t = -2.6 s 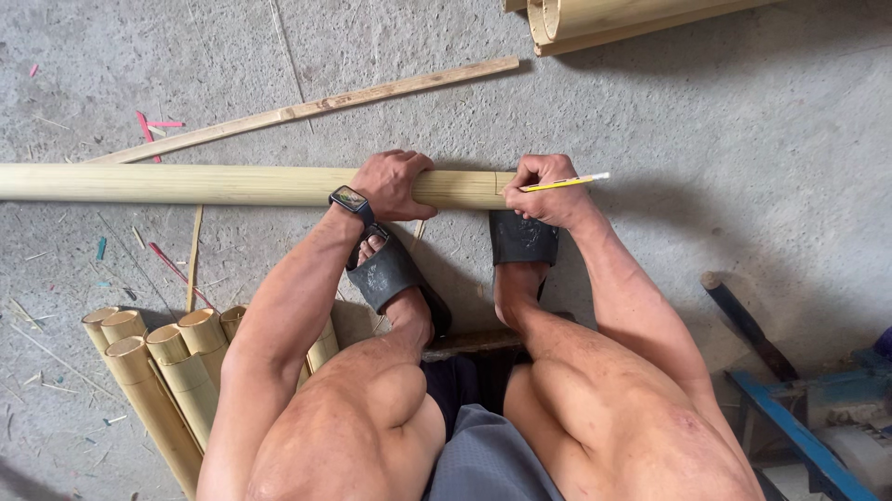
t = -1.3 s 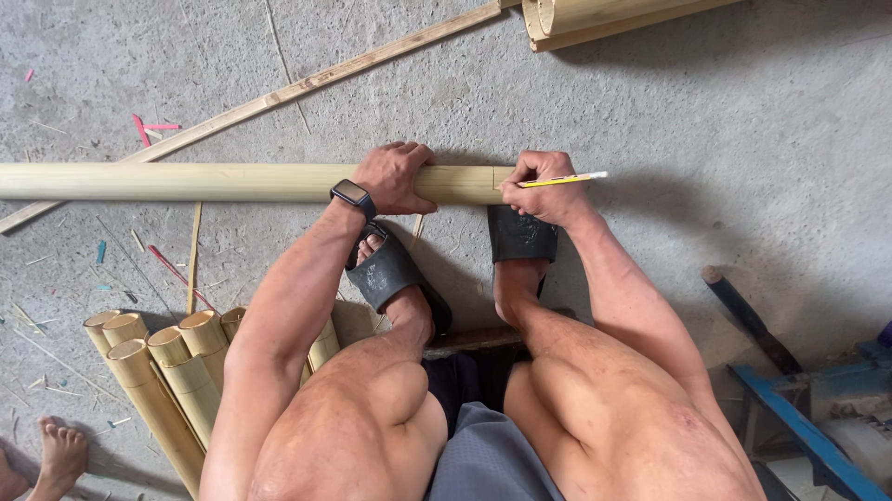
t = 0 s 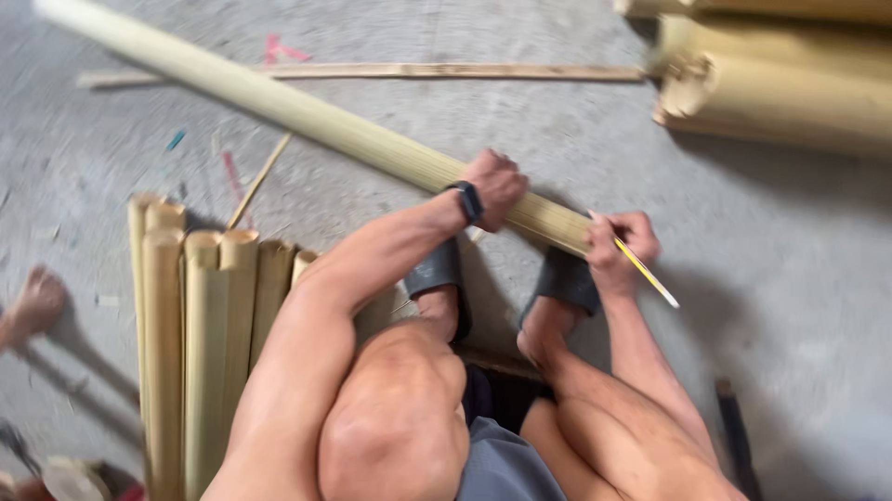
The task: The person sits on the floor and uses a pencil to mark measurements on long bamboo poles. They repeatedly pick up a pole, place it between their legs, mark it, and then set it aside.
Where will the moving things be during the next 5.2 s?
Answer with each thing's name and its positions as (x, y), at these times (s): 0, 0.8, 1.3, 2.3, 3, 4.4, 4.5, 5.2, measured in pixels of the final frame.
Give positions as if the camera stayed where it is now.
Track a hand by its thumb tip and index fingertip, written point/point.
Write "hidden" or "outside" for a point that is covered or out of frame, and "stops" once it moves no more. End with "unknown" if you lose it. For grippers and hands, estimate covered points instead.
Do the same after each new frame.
yellow pencil: (636, 260) (612, 253) (590, 261) (660, 273) (679, 228) (603, 249) (585, 238) (655, 249)
pale green bamboo pole: (314, 118) (78, 456) (130, 464) hidden hidden (149, 486) stops
slit yellow bamboo pole: hidden hidden hidden outside (698, 71) (501, 235) (486, 243) (502, 240)
long thin bamboo strip: (362, 71) (362, 71) (362, 71) (362, 71) (362, 71) (362, 71) (362, 71) (358, 145)
left hand: (492, 206)/(495, 193) (202, 320)/(159, 305) (187, 353)/(128, 328) outside (384, 164)/(395, 140) (390, 247)/(396, 201) (388, 250)/(395, 206) (293, 195)/(274, 181)
right hand: (599, 217)/(606, 225) (564, 222)/(568, 225) (546, 237)/(549, 240) (625, 233)/(623, 238) (672, 202)/(642, 199) (569, 249)/(552, 272) (560, 235)/(548, 250) (560, 196)/(556, 182)

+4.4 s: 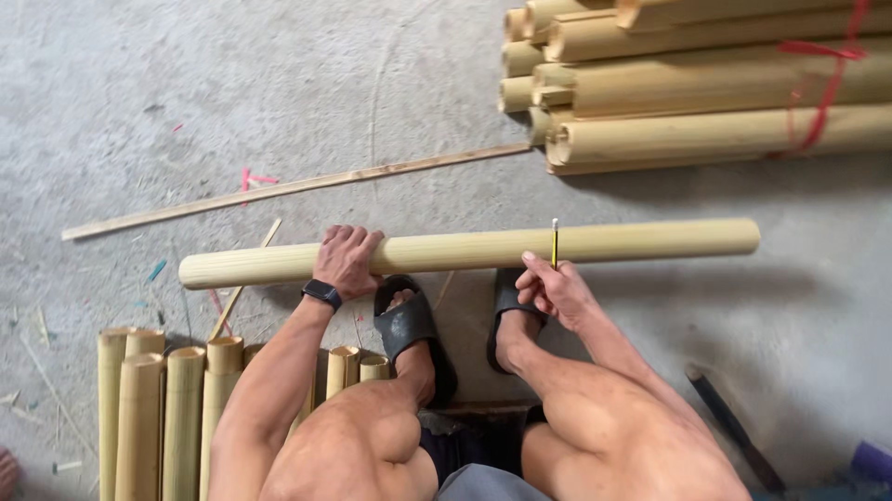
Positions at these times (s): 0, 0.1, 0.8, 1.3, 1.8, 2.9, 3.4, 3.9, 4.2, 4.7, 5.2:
yellow pencil: (555, 246) (538, 239) (598, 243) (636, 246) (644, 245) (574, 284) (525, 279) (590, 245) (541, 244) (539, 237) (554, 239)
slit yellow bamboo pole: (471, 250) (460, 260) (474, 261) (455, 265) (447, 269) (449, 263) (326, 268) (282, 257) stops
long thin bamboo strip: (300, 185) (300, 185) (317, 216) (438, 263) (440, 264) (429, 258) (309, 257) (282, 249) stops
left hand: (378, 278)/(379, 236) (376, 283)/(379, 241) (288, 252)/(271, 243) (221, 276)/(196, 268) (221, 269)/(191, 270) (476, 297)/(471, 248) (415, 274)/(411, 262) (321, 276)/(327, 235) (324, 274)/(329, 234) (325, 273)/(330, 234) (347, 271)/(335, 237)
right hand: (528, 251)/(520, 275) (518, 240)/(512, 257) (513, 217)/(508, 207) (622, 262)/(630, 242) (629, 261)/(637, 241) (578, 293)/(578, 245) (530, 291)/(540, 250) (559, 224)/(536, 233) (501, 250)/(503, 247) (500, 246)/(510, 245) (503, 243)/(512, 245)

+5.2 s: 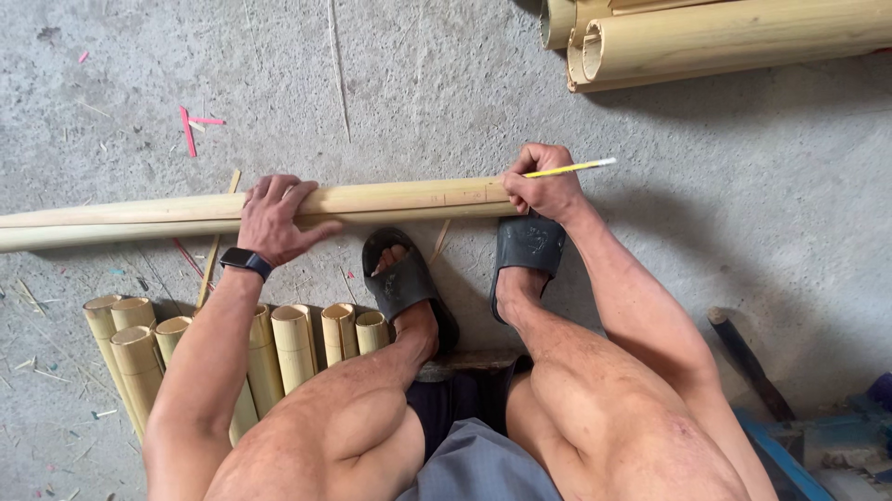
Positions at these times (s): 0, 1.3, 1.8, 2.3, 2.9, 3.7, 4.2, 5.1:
yellow pencil: (564, 170) (547, 175) (544, 174) (547, 172) stops
slit yellow bamboo pole: (251, 216) (267, 217) (271, 217) (270, 211) (268, 204) (267, 198) stops
long thin bamboo strip: (251, 205) (257, 161) stops
left hand: (330, 224)/(309, 186) (436, 222)/(438, 183) (435, 222)/(437, 185) (437, 220)/(438, 180) (438, 219)/(436, 168) (436, 213)/(435, 169) (439, 210)/(439, 167) (440, 217)/(440, 164)

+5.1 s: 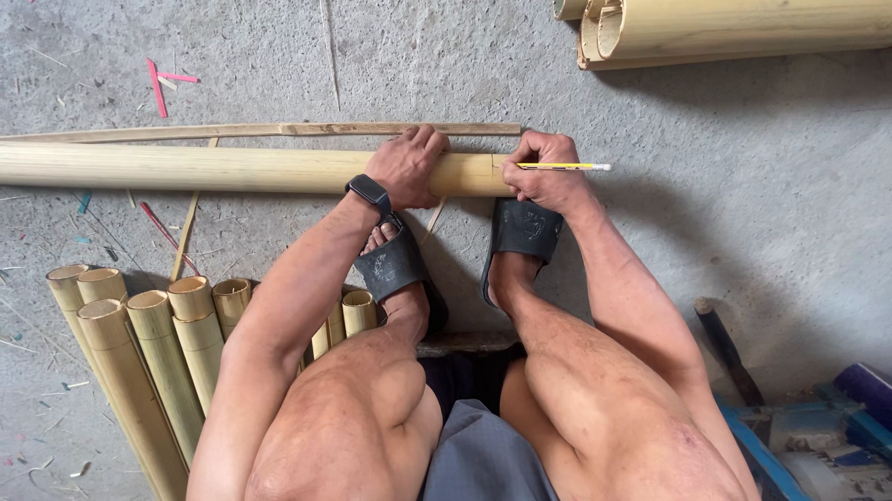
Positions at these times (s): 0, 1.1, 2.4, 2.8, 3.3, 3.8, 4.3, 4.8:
yellow pencil: (560, 166) (567, 168) (555, 189) (740, 107) (842, 36) (775, 31) (769, 69) (482, 90)
slit yellow bamboo pole: (251, 170) (247, 159) outside (110, 382) stops
thick slit bamboo pole: (753, 25) (753, 25) (753, 25) (753, 25) outside outside outside (425, 83)
left hand: (437, 200)/(441, 144) (440, 199)/(434, 146) (174, 400)/(107, 387) (219, 221)/(160, 160) (604, 112)/(651, 14) (614, 92)/outside (354, 53)/outside (6, 158)/(27, 137)
right hand: (504, 170)/(514, 172) (511, 165)/(520, 171) (504, 172)/(507, 177) (710, 90)/(690, 99) (785, 7)/(752, 34) (722, 10)/(711, 34) (683, 75)/(722, 64) (529, 110)/(544, 49)

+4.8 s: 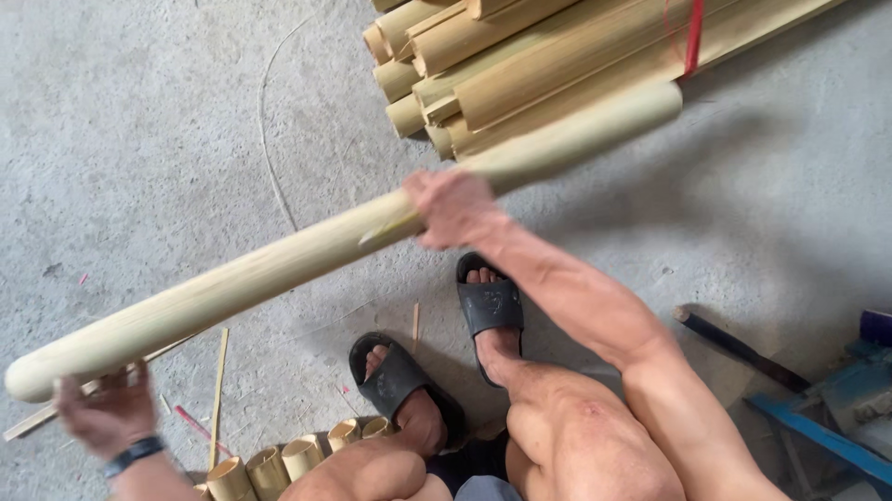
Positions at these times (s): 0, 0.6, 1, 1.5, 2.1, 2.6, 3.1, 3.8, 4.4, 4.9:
yellow pencil: (387, 228) (389, 236) (458, 228) (532, 242) (544, 165) (656, 200) (546, 243) (524, 274) (547, 264) (551, 274)
thick slit bamboo pole: (348, 237) (405, 311) (396, 288) (364, 315) (341, 295) (216, 223) (235, 271) (331, 325) (318, 325) (328, 327)
long thin bamboo strip: (35, 420) (218, 323) (263, 309) (307, 329) (440, 148) (622, 93) (343, 160) (270, 348) (276, 333) (328, 319)
left hand: (66, 381)/(82, 362) (259, 330)/(272, 335) (248, 331)/(207, 371) (145, 374)/(92, 415) (407, 302)/(395, 261) (263, 221)/(215, 178) outside (287, 320)/(271, 352) (106, 343)/(51, 380) (103, 352)/(55, 372)
right hand: (426, 229)/(420, 190) (408, 242)/(401, 222) (468, 240)/(450, 224) (525, 255)/(527, 234) (512, 182)/(533, 170) (603, 203)/(613, 182) (511, 251)/(521, 227) (517, 291)/(516, 266) (544, 279)/(536, 258) (546, 289)/(536, 269)

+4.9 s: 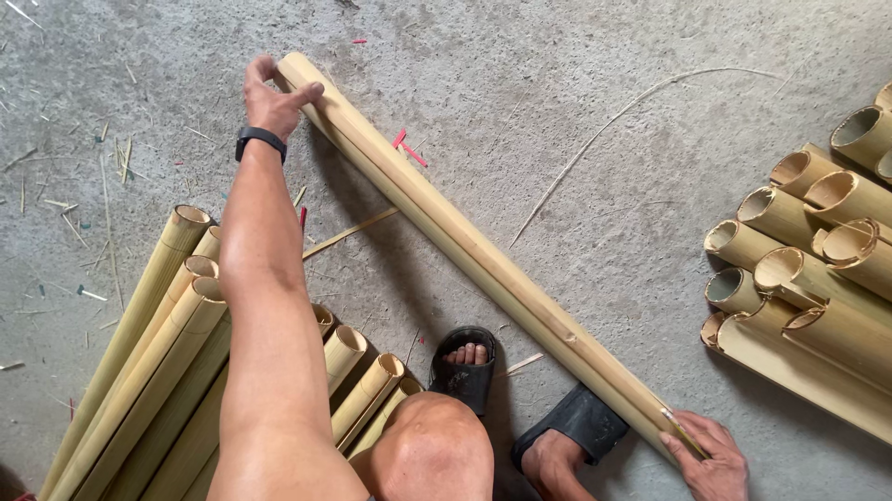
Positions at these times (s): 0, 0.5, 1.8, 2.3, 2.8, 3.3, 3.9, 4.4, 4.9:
yellow pencil: (684, 434) (649, 400) (639, 371) (648, 353) (778, 428) (698, 391) (697, 393) (700, 386) (688, 406)
thick slit bamboo pole: (488, 271) (513, 276) (538, 264) (546, 259) (507, 228) (486, 215) (479, 210) (473, 201) (473, 203)
long thin bamboo strip: (488, 262) (506, 268) (534, 258) (554, 254) (507, 228) (486, 215) (479, 210) (473, 201) (479, 190)
left hand: (320, 88)/(272, 58) (328, 81)/(286, 56) (334, 58)/(300, 35) (597, 330)/(637, 297) (521, 272)/(558, 251) (502, 265)/(539, 240) (498, 265)/(534, 238) (500, 263)/(536, 234) (561, 247)/(548, 232)
right hand: (665, 437)/(673, 415) (642, 404)/(651, 388) (651, 383)/(652, 363) (662, 369)/(666, 352) (756, 399)/(720, 388) (660, 360)/(667, 363) (658, 361)/(663, 369) (656, 360)/(661, 368) (652, 369)/(651, 375)

